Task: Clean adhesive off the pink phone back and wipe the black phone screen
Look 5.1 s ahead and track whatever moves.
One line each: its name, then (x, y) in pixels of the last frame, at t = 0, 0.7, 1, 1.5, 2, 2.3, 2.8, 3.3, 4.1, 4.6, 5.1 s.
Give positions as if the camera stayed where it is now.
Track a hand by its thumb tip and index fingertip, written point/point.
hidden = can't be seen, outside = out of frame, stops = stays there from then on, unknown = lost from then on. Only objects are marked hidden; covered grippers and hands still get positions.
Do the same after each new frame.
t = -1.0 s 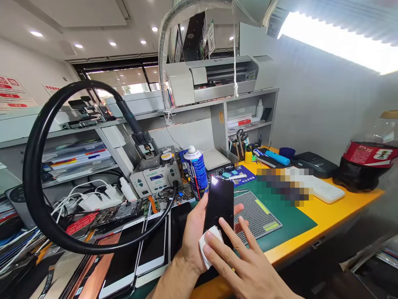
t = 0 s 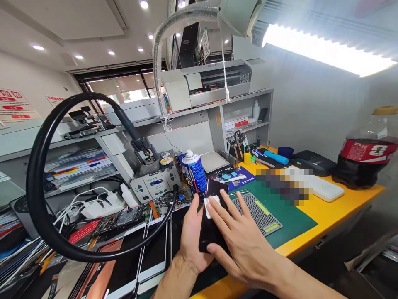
black phone screen: (215, 214) (214, 215) (214, 216) (216, 218) (217, 216) (217, 221) (215, 217) (218, 221) (220, 222) (220, 220) (231, 195)
white cleaning wipe: (212, 206) (208, 227) (208, 229) (214, 215) (211, 242) (221, 198) (220, 237) (226, 191) (231, 187) (227, 230) (233, 184)
left hand: (202, 195)/(224, 194) (200, 194)/(223, 195) (201, 195)/(224, 197) (205, 196)/(228, 196) (210, 199)/(228, 197) (213, 200)/(228, 197) (213, 199)/(229, 200) (213, 200)/(227, 197) (218, 202)/(234, 198) (217, 201)/(239, 206) (222, 178)/(236, 177)
right hand: (213, 246)/(205, 208) (209, 278)/(201, 228) (212, 271)/(200, 231) (218, 253)/(210, 214) (217, 280)/(206, 240) (226, 233)/(217, 199) (234, 298)/(216, 237) (231, 221)/(221, 191) (236, 217)/(227, 187) (235, 268)/(222, 228) (243, 217)/(227, 185)

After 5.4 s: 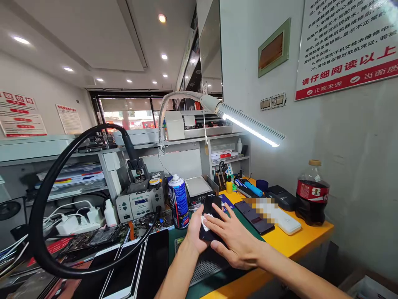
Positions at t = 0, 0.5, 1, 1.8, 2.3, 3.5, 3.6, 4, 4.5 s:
black phone screen: (210, 218) (208, 220) (204, 217) (201, 218) (200, 214) (196, 216) (196, 216) (199, 215) (202, 221)
white cleaning wipe: (206, 222) (204, 197) (196, 228) (197, 204) (193, 231) (189, 233) (189, 234) (192, 214) (195, 188)
left hand: (208, 203)/(216, 204) (203, 203)/(213, 203) (195, 203)/(206, 202) (190, 202)/(203, 200) (187, 201)/(204, 201) (186, 201)/(199, 199) (186, 201)/(199, 199) (189, 202)/(201, 201) (195, 199)/(208, 194)
right hand: (212, 246)/(201, 220) (207, 214)/(201, 196) (205, 257)/(192, 225) (202, 223)/(194, 205) (199, 260)/(188, 230) (195, 266)/(186, 231) (194, 269)/(186, 232) (195, 239)/(189, 213) (199, 201)/(193, 187)

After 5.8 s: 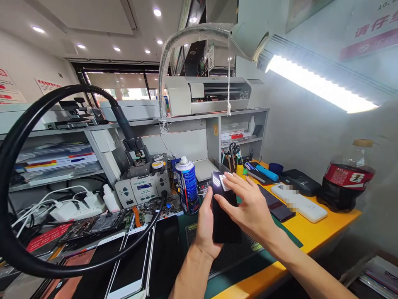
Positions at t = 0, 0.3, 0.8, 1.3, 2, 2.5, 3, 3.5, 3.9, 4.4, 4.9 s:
black phone screen: (225, 210) (225, 210) (220, 205) (222, 204) (220, 208) (220, 205) (218, 204) (218, 204) (216, 204) (215, 204) (220, 206)
white cleaning wipe: (226, 182) (225, 183) (217, 222) (215, 207) (220, 173) (226, 178) (228, 196) (233, 219) (224, 230) (229, 228) (225, 225)
right hand: (220, 197)/(222, 182) (222, 199)/(221, 182) (225, 258)/(208, 226) (223, 243)/(208, 208) (222, 191)/(215, 172) (228, 196)/(222, 177) (234, 220)/(225, 196) (239, 252)/(230, 218) (225, 272)/(216, 232) (231, 264)/(223, 228) (229, 264)/(220, 226)

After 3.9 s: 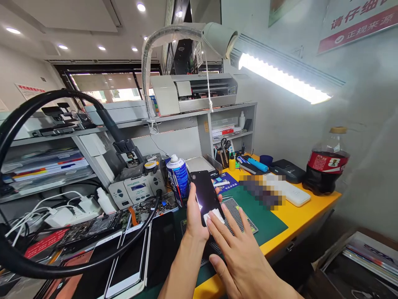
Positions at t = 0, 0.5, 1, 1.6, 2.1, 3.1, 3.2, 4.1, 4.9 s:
black phone screen: (206, 197) (205, 198) (209, 198) (218, 208) (219, 206) (224, 206) (224, 206) (221, 204) (216, 203)
white cleaning wipe: (213, 220) (218, 217) (214, 216) (221, 181) (219, 227) (215, 175) (218, 175) (227, 188) (231, 221)
left hand: (196, 182)/(212, 181) (198, 182)/(212, 182) (201, 182)/(213, 179) (209, 184)/(225, 185) (207, 189)/(226, 195) (215, 187)/(227, 183) (216, 187)/(228, 185) (211, 188)/(221, 187) (208, 189)/(219, 190)
right hand: (214, 257)/(205, 222) (220, 250)/(212, 218) (219, 250)/(209, 216) (228, 197)/(218, 181) (231, 258)/(213, 232) (221, 190)/(213, 174) (224, 190)/(216, 174) (231, 204)/(224, 187) (227, 252)/(221, 221)

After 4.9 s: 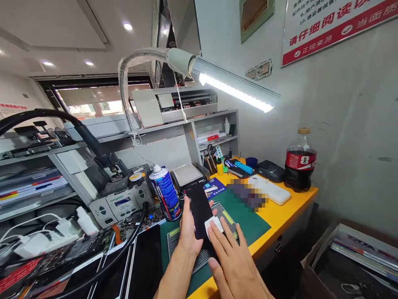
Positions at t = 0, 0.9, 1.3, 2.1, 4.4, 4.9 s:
black phone screen: (200, 210) (205, 212) (193, 206) outside outside (130, 271)
white cleaning wipe: (213, 228) (214, 194) (213, 198) (215, 201) (203, 193) (203, 193)
left hand: (192, 196)/(204, 196) (204, 194)/(210, 195) (185, 191)/(200, 189) outside/(110, 295) outside outside
right hand: (209, 261)/(203, 228) (210, 195)/(207, 192) (216, 192)/(212, 192) (211, 198)/(210, 197) outside (147, 276)/(152, 282)

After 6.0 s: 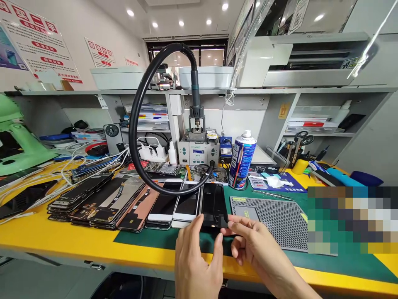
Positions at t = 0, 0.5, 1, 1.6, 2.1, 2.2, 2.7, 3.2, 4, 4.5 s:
left hand: (217, 235)/(202, 216) (211, 234)/(204, 217) (209, 235)/(203, 218) (207, 232)/(202, 217) (205, 231)/(202, 219) (205, 231)/(202, 219) (208, 233)/(204, 219) (208, 233)/(205, 221) (207, 233)/(207, 224) (206, 234)/(210, 222)
right hand: (227, 219)/(227, 218) (229, 226)/(228, 218) (225, 232)/(228, 219) (231, 234)/(226, 227) (232, 233)/(228, 239) (232, 233)/(227, 238) (235, 236)/(230, 232) (232, 234)/(228, 226) (230, 232)/(227, 228) (230, 196)/(231, 201)

